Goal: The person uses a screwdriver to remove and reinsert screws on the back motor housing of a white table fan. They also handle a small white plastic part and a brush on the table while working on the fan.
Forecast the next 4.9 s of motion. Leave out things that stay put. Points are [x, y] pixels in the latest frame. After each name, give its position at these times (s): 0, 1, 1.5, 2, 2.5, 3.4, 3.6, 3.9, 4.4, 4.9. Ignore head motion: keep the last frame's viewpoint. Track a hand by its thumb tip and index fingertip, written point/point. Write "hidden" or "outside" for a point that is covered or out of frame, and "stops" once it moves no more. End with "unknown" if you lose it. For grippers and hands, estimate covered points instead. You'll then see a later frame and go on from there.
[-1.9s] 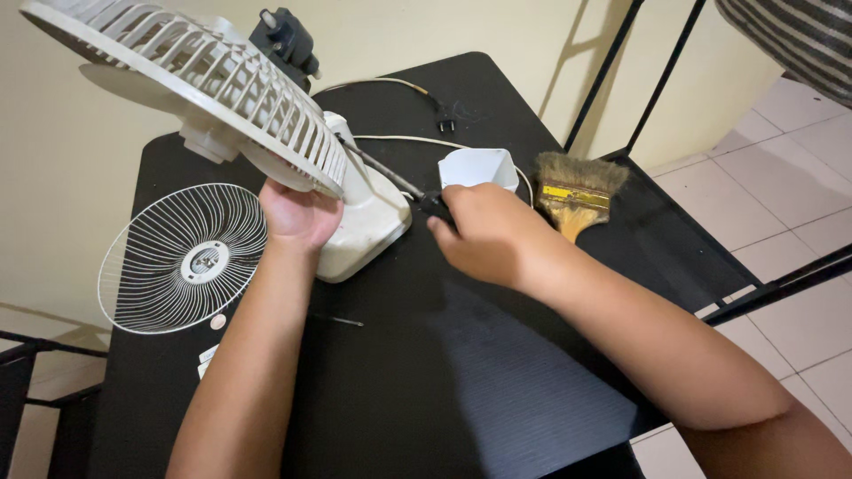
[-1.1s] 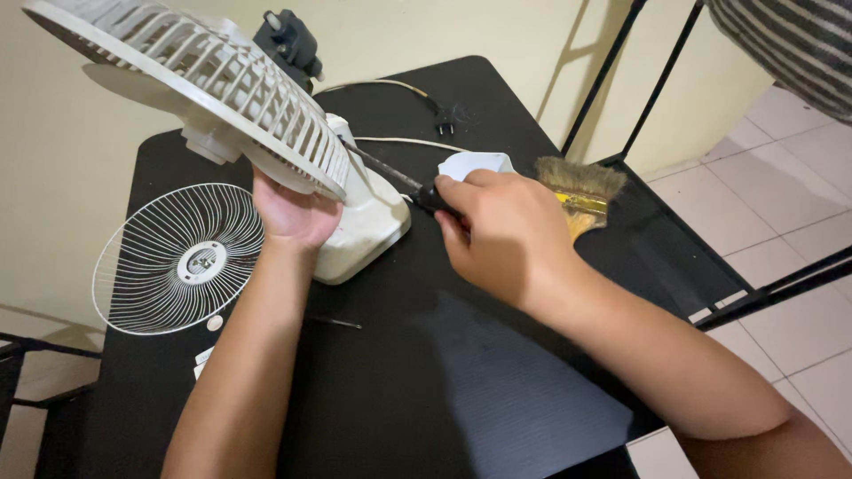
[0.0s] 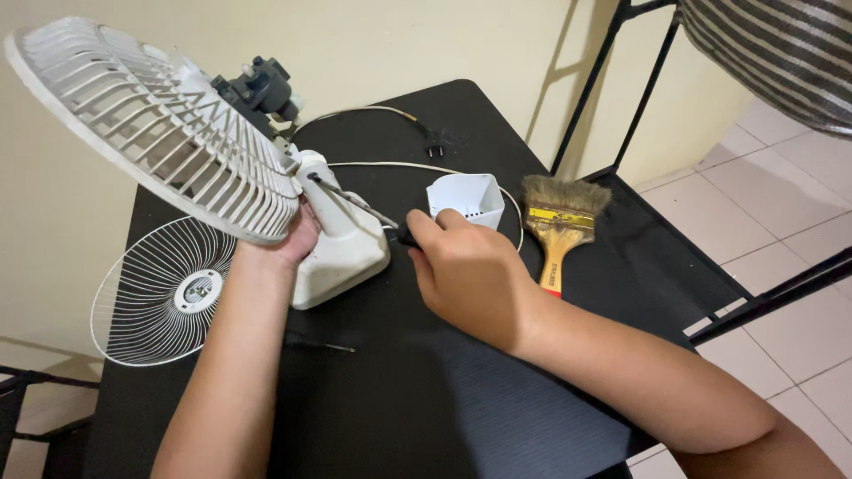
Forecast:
screwdriver with black and red handle: [397, 228] [356, 243] [354, 241] [353, 242] [352, 238] [340, 251] [343, 240] [341, 231] [340, 240] [336, 238]
left hand: [273, 154]/[289, 155] [266, 157]/[286, 148] [266, 161]/[286, 149] [261, 160]/[282, 147] [261, 163]/[282, 149] [263, 177]/[285, 156] stops
right hand: [414, 255]/[423, 241] [382, 312]/[368, 302] [389, 310]/[370, 292] [383, 312]/[368, 294] [385, 308]/[365, 294] [348, 345]/[335, 303] [352, 332]/[345, 273] [356, 302]/[349, 273] [361, 310]/[351, 281] [370, 307]/[342, 293]

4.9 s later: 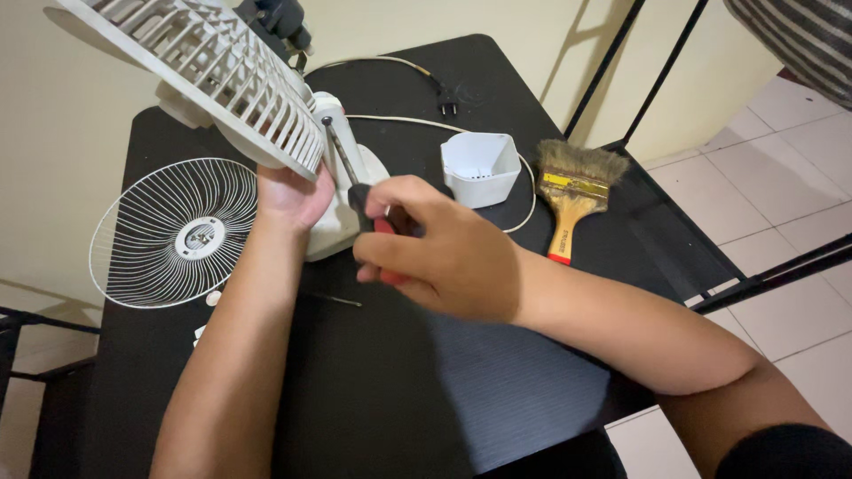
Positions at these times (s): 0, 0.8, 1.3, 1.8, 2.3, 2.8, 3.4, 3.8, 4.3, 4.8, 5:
white table fan: [264, 104] [259, 103] [261, 103] [263, 100] [264, 98] [262, 103] [265, 108] [246, 102] stops
screwdriver with black and red handle: [357, 192] [364, 174] [365, 179] [376, 171] [369, 190] [357, 201] [349, 213] [352, 221] stops
left hand: [273, 122]/[298, 98] [275, 133]/[290, 108] [273, 131]/[292, 105] [274, 129]/[292, 103] [275, 124]/[292, 100] [280, 117]/[295, 96] [287, 134]/[299, 117] [321, 235]/[350, 244] [344, 228]/[377, 223] [355, 233]/[380, 230] [361, 231]/[382, 233]
right hand: [388, 268]/[362, 250] [403, 252]/[389, 234] [394, 262]/[386, 240] [405, 233]/[402, 200] [407, 264]/[380, 251] [374, 278]/[346, 248] [392, 284]/[349, 269] [404, 272]/[344, 262] [393, 304]/[369, 273] [385, 315]/[371, 289] [391, 316]/[366, 294]

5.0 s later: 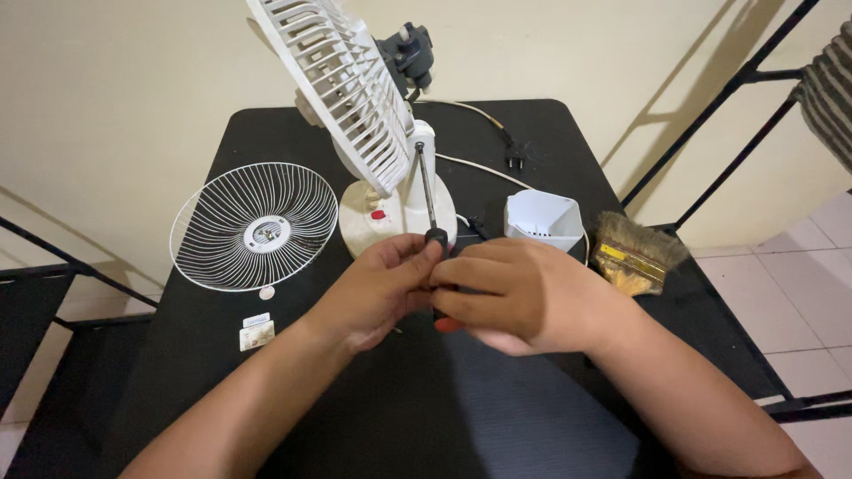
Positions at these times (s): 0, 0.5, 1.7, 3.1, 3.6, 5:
left hand: [431, 246]/[447, 251] [433, 242]/[454, 243] [438, 251]/[453, 248] [436, 255]/[455, 244] [435, 258]/[452, 248] [435, 263]/[450, 252]
right hand: [457, 329]/[443, 304] [460, 328]/[440, 307] [470, 332]/[452, 312] [465, 341]/[438, 317] [470, 340]/[447, 318] [487, 159]/[482, 147]

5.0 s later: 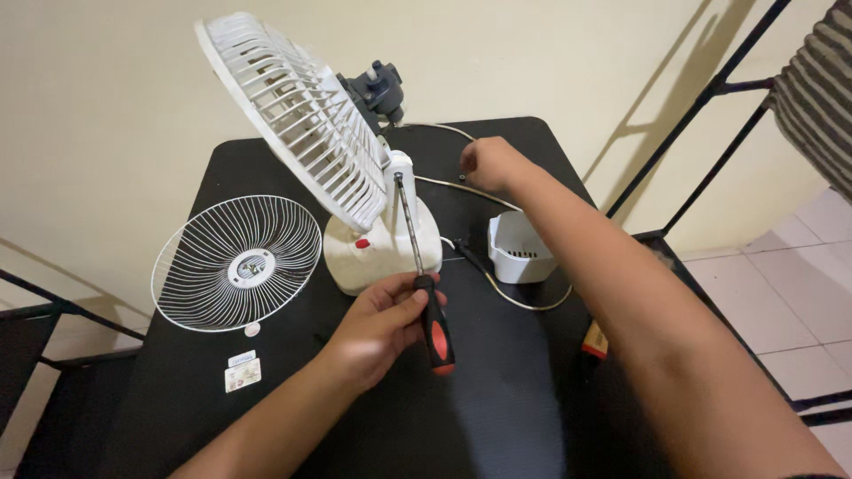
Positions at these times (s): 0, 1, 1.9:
right hand: [470, 180]/[465, 169] [466, 176]/[457, 173] [452, 240]/[452, 229]

